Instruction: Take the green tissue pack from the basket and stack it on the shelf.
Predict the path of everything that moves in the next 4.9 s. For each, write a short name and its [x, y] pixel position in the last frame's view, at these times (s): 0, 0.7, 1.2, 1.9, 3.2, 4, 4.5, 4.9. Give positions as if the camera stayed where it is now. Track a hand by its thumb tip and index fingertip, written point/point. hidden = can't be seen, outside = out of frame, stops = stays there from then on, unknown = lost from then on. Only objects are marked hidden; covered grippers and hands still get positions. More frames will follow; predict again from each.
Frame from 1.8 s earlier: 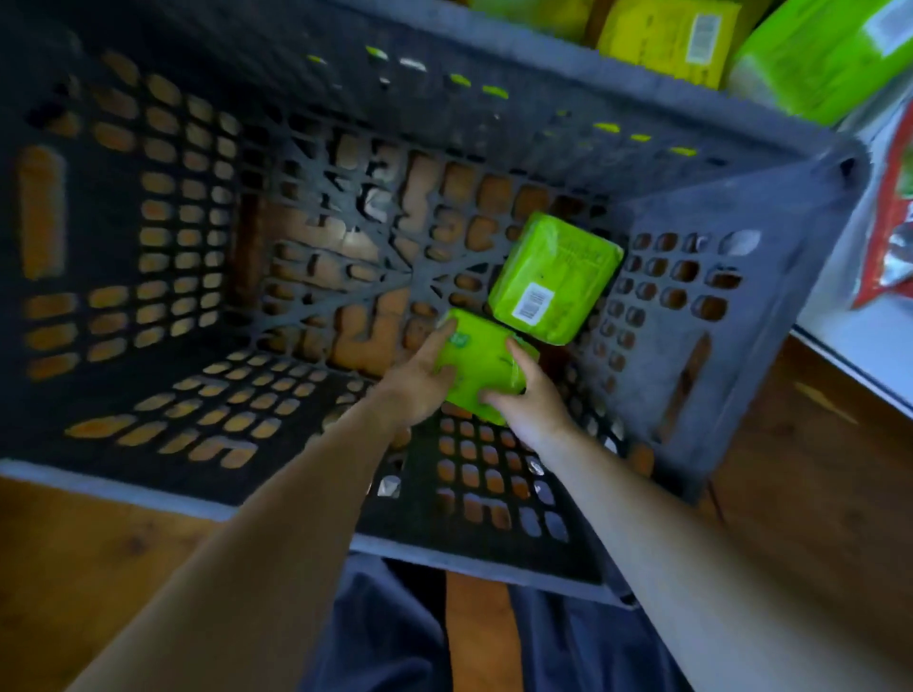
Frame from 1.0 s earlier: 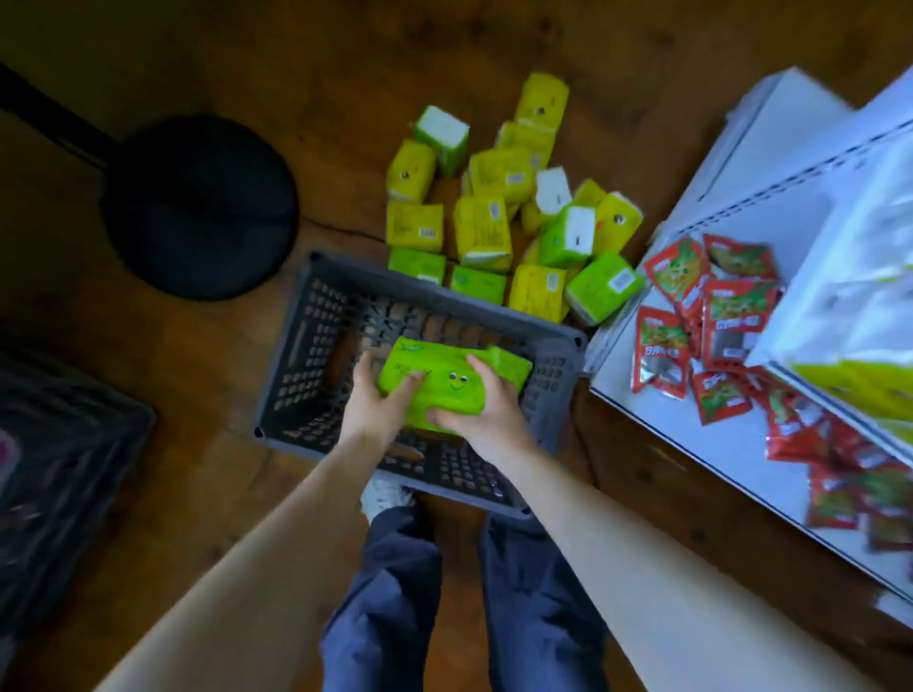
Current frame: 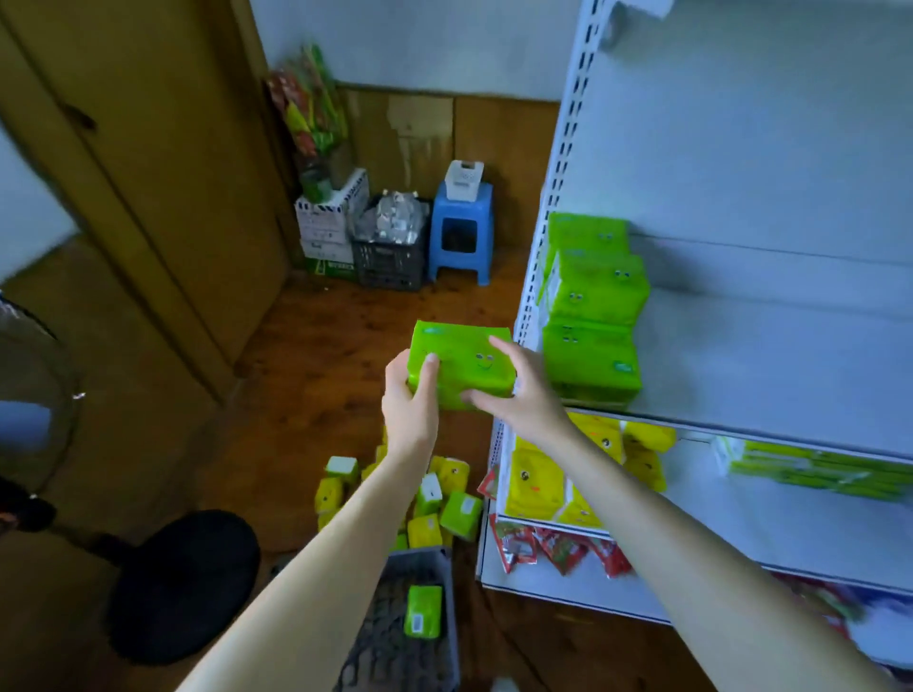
green tissue pack: [461, 362] [607, 317] [608, 333] stops
left hand: [430, 356]/[420, 347] [530, 314]/[556, 308] [556, 328]/[532, 310] [577, 363]/[573, 307] [480, 435]/[465, 404] [303, 597]/[306, 591] [384, 657]/[384, 646] [407, 638]/[393, 624]
right hand: [462, 395]/[487, 340] [604, 350]/[635, 293] [607, 360]/[631, 308] [604, 370]/[629, 310] [511, 427]/[509, 380] [386, 597]/[396, 563] [406, 633]/[410, 611] [415, 611]/[419, 583]

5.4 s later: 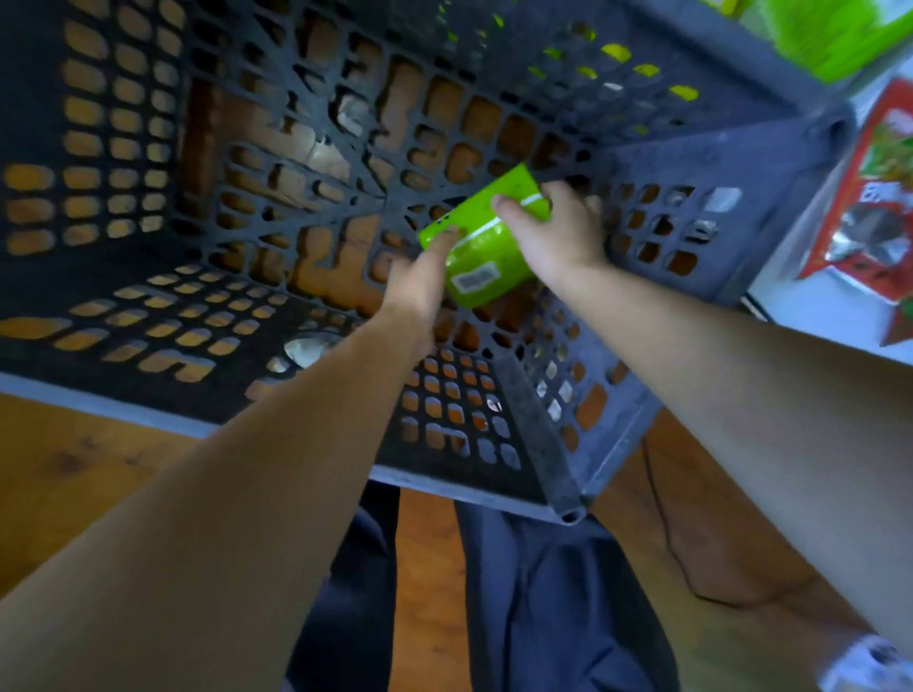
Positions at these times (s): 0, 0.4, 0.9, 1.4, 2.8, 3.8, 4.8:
green tissue pack: [488, 237] [422, 290] hidden hidden hidden hidden hidden
left hand: [461, 231]/[416, 257] [378, 291]/[353, 301] unknown
right hand: [495, 196]/[527, 194] [455, 258]/[499, 251] unknown

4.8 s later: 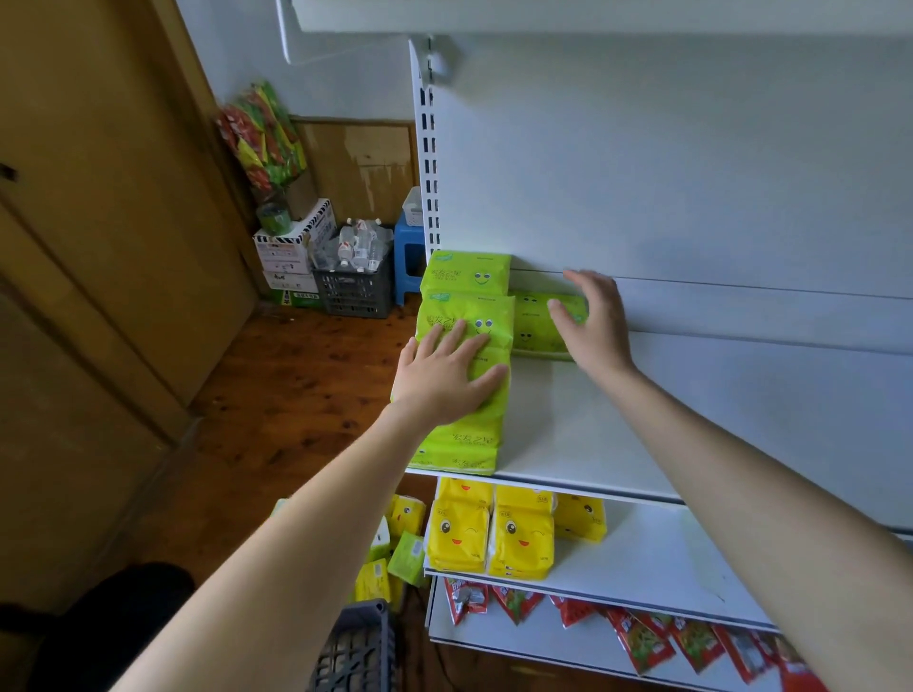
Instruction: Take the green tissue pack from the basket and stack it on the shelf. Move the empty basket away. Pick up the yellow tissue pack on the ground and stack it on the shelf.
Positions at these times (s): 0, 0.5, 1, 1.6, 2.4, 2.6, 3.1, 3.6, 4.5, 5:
dark gray plastic basket: [354, 653] [354, 653] [354, 653] [354, 653] outside outside outside outside stops
left hand: [504, 364]/[486, 326] [321, 349]/[306, 316] [104, 534]/[96, 509] outside outside outside outside outside [319, 629]/[310, 602] [358, 565]/[357, 543]
right hand: [552, 303]/[561, 282] [382, 305]/[384, 265] [204, 499]/[216, 458] [318, 663]/[333, 627] [328, 690]/[344, 656] outside/[294, 664] outside/[179, 683] outside/[215, 661] [347, 621]/[363, 584] [366, 607]/[364, 581]

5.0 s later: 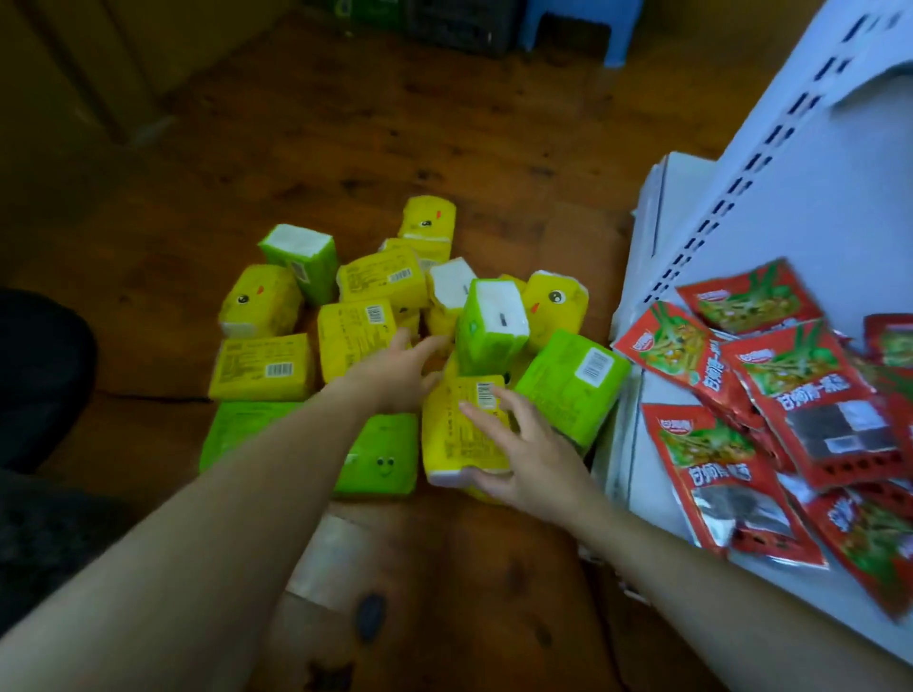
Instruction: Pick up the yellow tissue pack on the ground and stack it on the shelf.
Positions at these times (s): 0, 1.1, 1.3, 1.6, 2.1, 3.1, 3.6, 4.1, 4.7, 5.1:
yellow tissue pack: [465, 425] [452, 436] [437, 424] [443, 354] [494, 228] outside hidden hidden hidden hidden
left hand: [441, 371]/[443, 327] [455, 402]/[427, 372] [447, 377]/[419, 375] [426, 315]/[404, 320] [451, 205]/[450, 206] unknown
right hand: [463, 467]/[459, 404] [477, 478]/[455, 418] [479, 456]/[462, 384] [496, 364]/[511, 333] [492, 231]/[541, 159] outside unknown

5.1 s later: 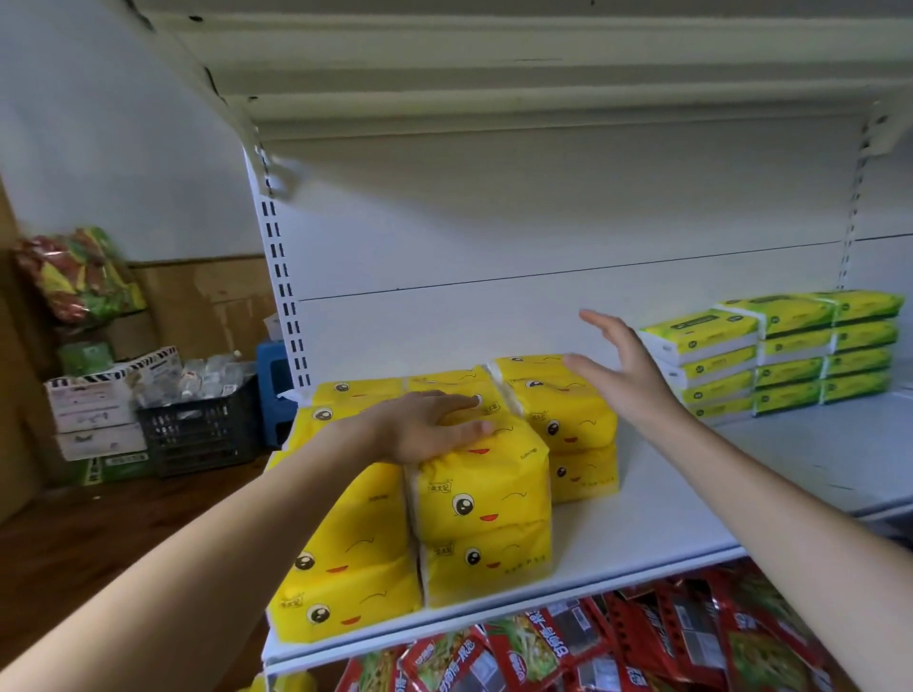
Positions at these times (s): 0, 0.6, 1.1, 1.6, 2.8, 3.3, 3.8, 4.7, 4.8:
yellow tissue pack: outside outside outside outside outside [82, 419] [664, 446] [611, 524] [611, 524]
left hand: [491, 423]/[483, 393] outside outside outside outside outside/[16, 428] [544, 520]/[520, 431] [518, 528]/[491, 431] [481, 523]/[459, 435]
right hand: [563, 353]/[573, 308] outside outside outside outside [135, 444]/[180, 367] [668, 466]/[694, 420] [629, 494]/[651, 419] [581, 496]/[590, 419]

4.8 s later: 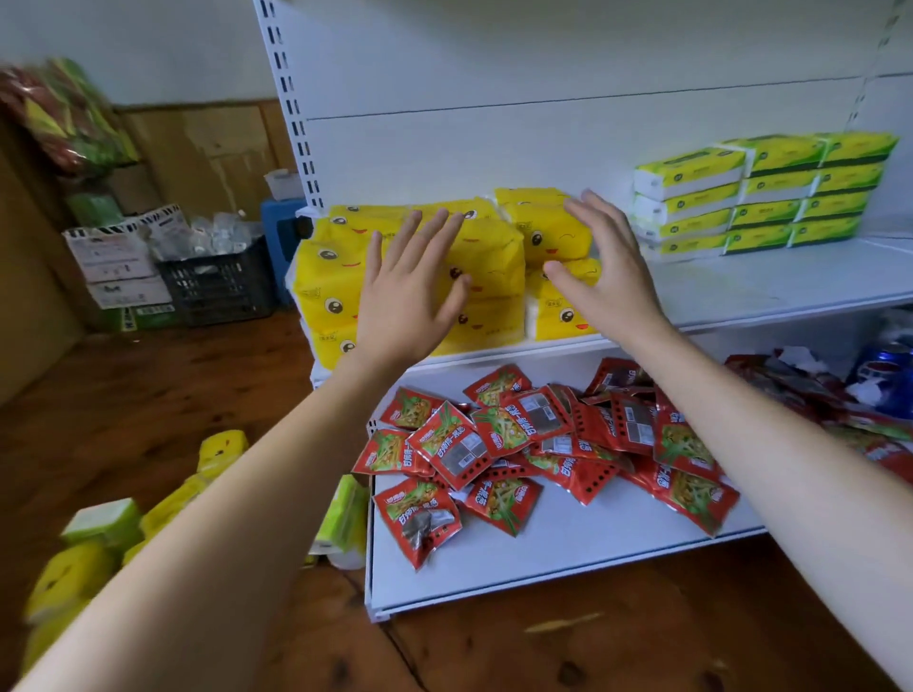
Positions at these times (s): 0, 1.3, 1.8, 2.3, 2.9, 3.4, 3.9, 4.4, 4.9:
yellow tissue pack: [156, 573] [156, 573] [162, 564] [158, 550] [139, 521] [124, 577] [139, 558] [128, 592] [151, 579]
left hand: [467, 271]/[453, 213] [136, 627]/[122, 595] [158, 589]/[158, 593] [152, 577]/[137, 566] [115, 547]/[46, 528] [88, 559]/[26, 532] [101, 563]/[69, 535] [122, 578]/[85, 523] [123, 564]/[106, 571]
right hand: [545, 260]/[561, 207] [194, 614]/[204, 569] [185, 585]/[200, 558] [181, 569]/[200, 545] [166, 531]/[199, 489] [152, 553]/[181, 518] [135, 553]/[185, 504] [132, 568]/[168, 517] [138, 564]/[182, 499]

